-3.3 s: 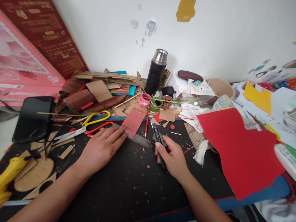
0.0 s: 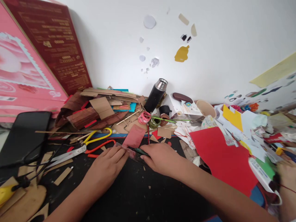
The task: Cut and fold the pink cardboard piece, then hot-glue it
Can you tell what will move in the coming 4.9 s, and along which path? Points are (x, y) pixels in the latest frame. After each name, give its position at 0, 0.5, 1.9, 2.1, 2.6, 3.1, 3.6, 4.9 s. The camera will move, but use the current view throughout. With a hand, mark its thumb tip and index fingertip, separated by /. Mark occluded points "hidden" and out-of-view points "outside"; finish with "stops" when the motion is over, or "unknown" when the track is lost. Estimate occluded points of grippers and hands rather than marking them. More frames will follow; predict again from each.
dark green utility knife: (141, 152) (140, 151) (136, 151) (135, 150) (136, 151) (139, 152) (141, 154) (138, 152)

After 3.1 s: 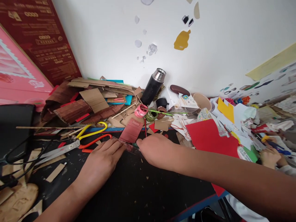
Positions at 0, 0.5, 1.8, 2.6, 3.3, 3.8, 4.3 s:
right hand: (145, 151)/(142, 148) (145, 151)/(144, 149) (140, 149)/(140, 147) (144, 152)/(140, 149) (146, 154)/(142, 150) (145, 153)/(143, 150) (143, 155)/(144, 153)

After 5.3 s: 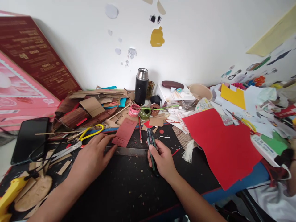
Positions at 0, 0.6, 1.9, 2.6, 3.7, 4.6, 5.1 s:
pink cardboard piece: (124, 133) (127, 131) (128, 142) (130, 143) (127, 137) stops
clear plastic ruler: (128, 152) (128, 152) (128, 152) (128, 152) (131, 158) (141, 143) (136, 139)
dark green utility knife: (152, 148) (150, 149) (148, 148) (147, 147) (147, 147) (159, 145) (151, 145)
left hand: (117, 146)/(116, 138) (130, 137)/(122, 120) (121, 143)/(133, 133) (124, 145)/(134, 135) (121, 163)/(122, 155) (129, 146)/(133, 142) (126, 148)/(133, 141)
right hand: (149, 144)/(148, 148) (147, 147)/(146, 150) (145, 150)/(144, 152) (145, 150)/(144, 152) (145, 150)/(144, 153) (158, 142)/(155, 143) (149, 146)/(148, 149)

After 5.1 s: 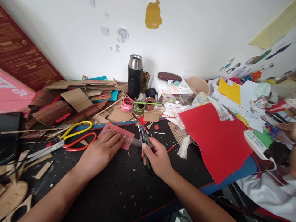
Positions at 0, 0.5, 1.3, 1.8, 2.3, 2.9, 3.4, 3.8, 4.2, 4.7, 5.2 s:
dark green utility knife: (145, 142) (144, 142) (143, 142) (142, 141) (140, 140) (136, 138) (137, 138) (138, 139) (138, 138) (137, 139) (135, 138)
right hand: (142, 143)/(142, 147) (143, 147)/(146, 151) (145, 147)/(146, 145) (144, 145)/(146, 143) (143, 144)/(145, 142) (144, 140)/(144, 141) (146, 142)/(145, 142) (145, 143)/(145, 141) (143, 142)/(145, 140) (142, 142)/(143, 141) (145, 142)/(143, 142)

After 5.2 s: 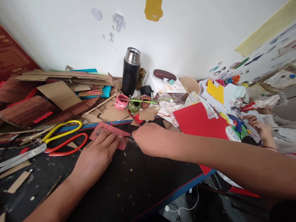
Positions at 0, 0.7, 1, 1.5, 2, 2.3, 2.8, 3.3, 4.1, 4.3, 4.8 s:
pink cardboard piece: (112, 132) (112, 132) (112, 132) (112, 132) (117, 137) (117, 136) (109, 149) (112, 147) stops
clear plastic ruler: (121, 139) (121, 140) (122, 140) (126, 135) (145, 125) (145, 125) (142, 126) (117, 150) (116, 137) (120, 138) (114, 136)
dark green utility knife: (132, 138) (138, 139) (141, 136) (145, 137) (153, 138) (152, 138) (150, 138) (137, 139) (139, 136) stops
left hand: (112, 146)/(121, 139) (113, 145)/(122, 139) (113, 145)/(121, 139) (108, 145)/(120, 134) (110, 143)/(119, 127) (119, 145)/(115, 126) (118, 150)/(112, 132) (106, 141)/(102, 131) (101, 132)/(101, 122) (110, 146)/(116, 136) (110, 152)/(118, 140)
right hand: (142, 142)/(140, 141) (140, 144)/(142, 142) (139, 138)/(139, 141) (137, 145)/(140, 145) (144, 138)/(144, 139) (144, 138)/(144, 139) (142, 139)/(143, 140) (131, 147)/(133, 145) (132, 142)/(133, 140) (133, 142)/(132, 139) (133, 143)/(133, 143)

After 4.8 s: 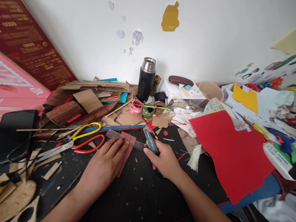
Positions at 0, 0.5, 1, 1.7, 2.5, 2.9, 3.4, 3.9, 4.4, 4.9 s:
dark green utility knife: (152, 144) (152, 144) (152, 144) (152, 143) (152, 144) (143, 144) (139, 139) (136, 139) stops
right hand: (145, 149)/(145, 149) (145, 149)/(145, 149) (144, 149)/(144, 148) (145, 148)/(144, 147) (143, 148)/(144, 145) (144, 149)/(145, 153) (141, 143)/(140, 140) (139, 143)/(140, 139) (143, 144)/(139, 140) (146, 145)/(142, 141)

